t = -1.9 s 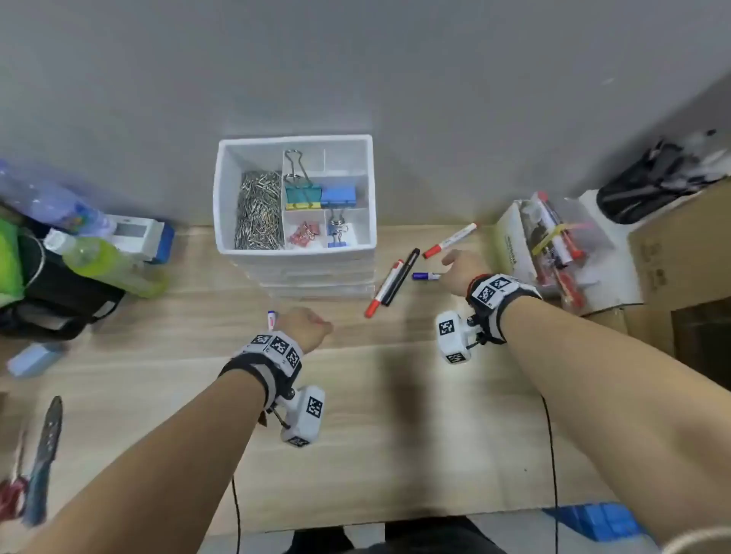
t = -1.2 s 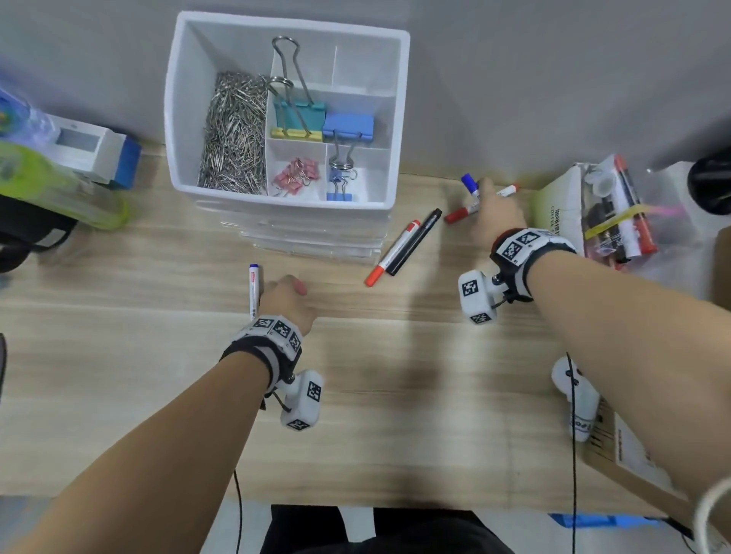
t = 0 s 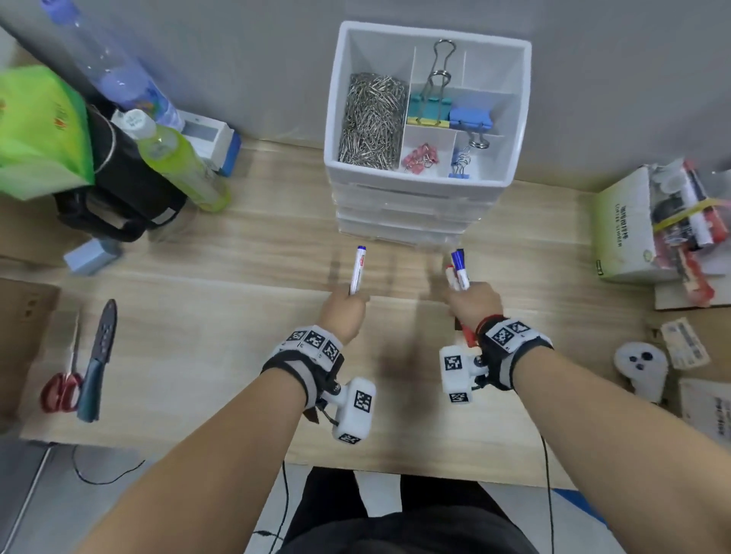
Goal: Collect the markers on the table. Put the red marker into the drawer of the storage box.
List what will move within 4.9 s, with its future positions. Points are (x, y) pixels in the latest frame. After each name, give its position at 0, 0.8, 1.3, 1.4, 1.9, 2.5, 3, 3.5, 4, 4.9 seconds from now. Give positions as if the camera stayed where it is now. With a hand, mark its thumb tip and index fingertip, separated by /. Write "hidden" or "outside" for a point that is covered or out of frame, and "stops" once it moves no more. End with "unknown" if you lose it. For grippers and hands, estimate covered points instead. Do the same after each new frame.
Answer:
white marker with red cap: hidden (358, 302) (333, 300) (332, 300) (336, 308) hidden hidden hidden hidden (409, 257)
white marker with red cap: (459, 299) (398, 289) (350, 281) (346, 282) (351, 296) (374, 290) (382, 294) (408, 294) (415, 296) (441, 239)
white marker with blue cap: (358, 272) (346, 309) (324, 293) (323, 292) (328, 307) (340, 273) (360, 319) (372, 298) (370, 304) (359, 312)
white marker with blue cap: (461, 273) (377, 277) (370, 281) (368, 280) (371, 282) (370, 289) (368, 293) (368, 295) (361, 299) (350, 308)
black marker: hidden (352, 255) (326, 260) (323, 258) (336, 261) (337, 264) (352, 274) (373, 304) (376, 312) (365, 320)
left hand: (364, 293)/(363, 300) (369, 283)/(373, 280) (348, 308)/(359, 296) (348, 308)/(359, 292) (346, 303)/(354, 297) (345, 282)/(352, 301) (364, 305)/(357, 312) (346, 326)/(349, 306) (368, 338)/(349, 284) (354, 165)/(359, 159)
right hand: (445, 293)/(449, 303) (350, 266)/(348, 268) (353, 264)/(341, 274) (351, 264)/(341, 273) (342, 270)/(346, 291) (350, 271)/(357, 295) (366, 286)/(366, 299) (384, 290)/(400, 296) (392, 305)/(407, 296) (413, 209)/(410, 218)

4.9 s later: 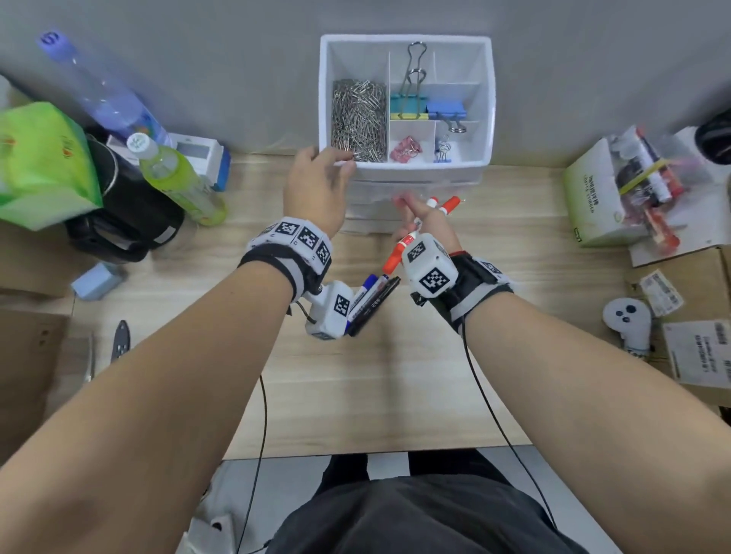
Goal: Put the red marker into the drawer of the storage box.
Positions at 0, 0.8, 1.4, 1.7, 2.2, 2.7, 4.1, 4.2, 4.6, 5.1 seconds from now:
white marker with red cap: (408, 239) (424, 311) (360, 218) (361, 209) (351, 194) (360, 234) (347, 216) (338, 220) (341, 193) (341, 193)
white marker with red cap: (435, 217) (447, 286) (388, 190) (385, 189) (384, 202) (377, 234) (361, 215) (354, 217) (346, 214) (352, 190)
clear plastic drawer: (411, 194) (403, 213) stops
left hand: (348, 162)/(350, 156) (331, 208)/(322, 139) (361, 203)/(349, 202) (365, 223)/(360, 216) (359, 204)/(352, 202) (375, 240)/(364, 251) (360, 249)/(333, 211) (357, 259)/(333, 209) (352, 258)/(307, 155) (351, 248)/(336, 135)
right hand: (405, 197)/(404, 204) (419, 278)/(413, 283) (372, 157)/(350, 174) (370, 154)/(346, 173) (391, 231)/(365, 196) (351, 213)/(363, 223) (344, 201)/(363, 212) (342, 208)/(362, 216) (351, 220)/(358, 214) (482, 244)/(485, 184)

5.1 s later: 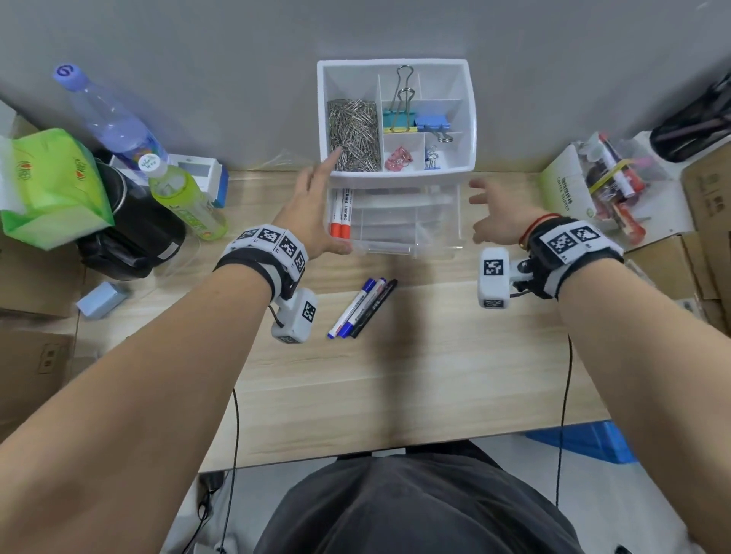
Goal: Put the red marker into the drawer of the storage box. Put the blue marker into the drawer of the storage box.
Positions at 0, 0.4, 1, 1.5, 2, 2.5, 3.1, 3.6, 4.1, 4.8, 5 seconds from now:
white marker with blue cap: (362, 307) (362, 307) (362, 307) (362, 307) (372, 295) (381, 284) (362, 264) (291, 177) (306, 164) (309, 165) (304, 184)
white marker with blue cap: (351, 308) (351, 308) (351, 308) (351, 308) (362, 295) (371, 289) (352, 262) (285, 180) (298, 169) (299, 170) (296, 191)
clear plastic drawer: (396, 219) (398, 205) (392, 197) stops
clear plastic drawer: hidden hidden (390, 215) (390, 215) (390, 215) (390, 215) (390, 215) (391, 214) (390, 228) (389, 243) (390, 238)
left hand: (354, 251)/(336, 148) (362, 221)/(341, 172) (328, 194)/(333, 162) (336, 254)/(323, 232) (367, 309)/(351, 298) (386, 286)/(378, 294) (363, 248)/(369, 258) (313, 150)/(309, 188) (338, 154)/(323, 178) (341, 155)/(322, 183) (321, 168)/(317, 206)
right hand: (472, 242)/(471, 188) (437, 215)/(463, 176) (433, 196)/(461, 168) (415, 249)/(422, 244) (382, 296)/(397, 281) (379, 260)/(383, 272) (395, 277)/(367, 272) (381, 223)/(378, 224) (376, 253)/(370, 258) (389, 276)/(382, 268) (382, 255)/(379, 253)

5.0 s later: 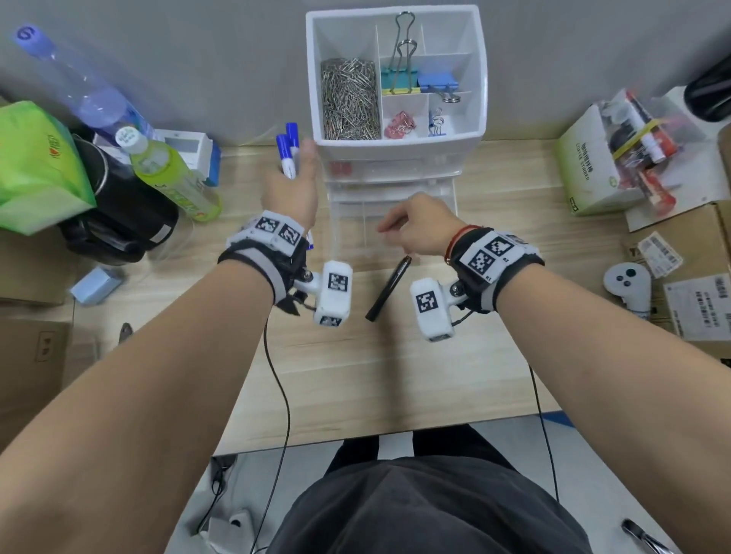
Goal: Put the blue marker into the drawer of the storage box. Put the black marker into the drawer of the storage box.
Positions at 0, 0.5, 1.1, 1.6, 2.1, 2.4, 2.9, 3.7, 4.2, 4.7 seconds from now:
white marker with blue cap: (296, 157) (359, 228) (367, 218) (346, 212) (352, 193) stops
white marker with blue cap: (288, 164) (350, 227) (358, 218) (337, 214) (345, 194) stops
clear plastic drawer: (393, 217) (393, 217) (393, 217) (393, 217) (393, 217) (395, 219) (395, 210) (390, 191) stops
left hand: (314, 137)/(311, 181) (342, 196)/(361, 242) (344, 232)/(334, 226) (340, 231)/(334, 219) (359, 267)/(314, 185) (355, 259)/(307, 166) (351, 244)/(320, 173) (340, 199)/(316, 176) (344, 194)/(327, 194) (344, 197)/(329, 197)
right hand: (384, 233)/(381, 231) (360, 205)/(360, 222) (368, 197)/(373, 209) (343, 222)/(354, 202) (384, 209)/(391, 206) (447, 254)/(473, 195) (432, 237)/(454, 177) (430, 201)/(457, 183) (384, 217)/(382, 221) (386, 223)/(384, 225)

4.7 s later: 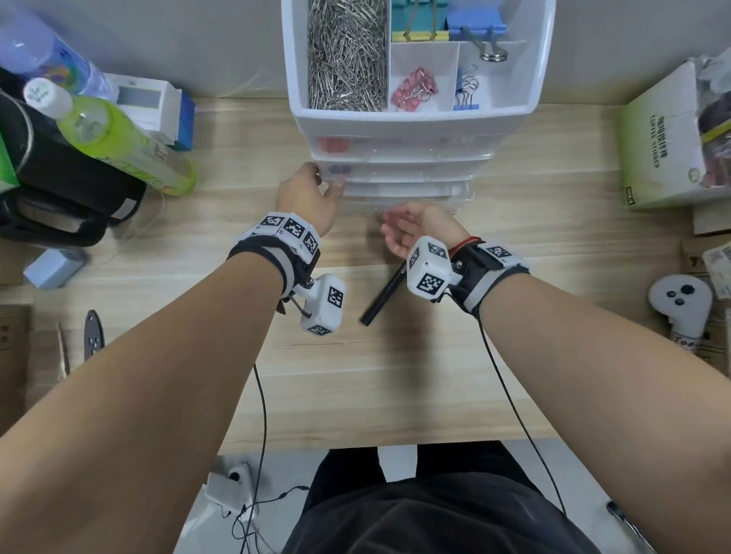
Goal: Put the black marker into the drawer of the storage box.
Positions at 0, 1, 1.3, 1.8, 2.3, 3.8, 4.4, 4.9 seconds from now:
black marker: (386, 294) (408, 326) (385, 268) (405, 224) (385, 233) (338, 216) (338, 216) hidden
clear plastic drawer: (399, 198) (397, 227) (397, 227) (397, 227) (397, 227) (397, 227) (398, 211) (397, 191)
left hand: (340, 177)/(322, 174) (334, 236)/(323, 214) (373, 226)/(359, 246) (338, 226)/(331, 210) (329, 236)/(331, 217) (350, 278)/(312, 189) (347, 227)/(305, 159) (345, 192)/(317, 168)
right hand: (391, 212)/(388, 213) (417, 299)/(420, 291) (392, 249)/(409, 233) (411, 217)/(416, 215) (399, 216)/(405, 228) (473, 250)/(478, 221) (453, 228)/(479, 179) (451, 195)/(469, 162)

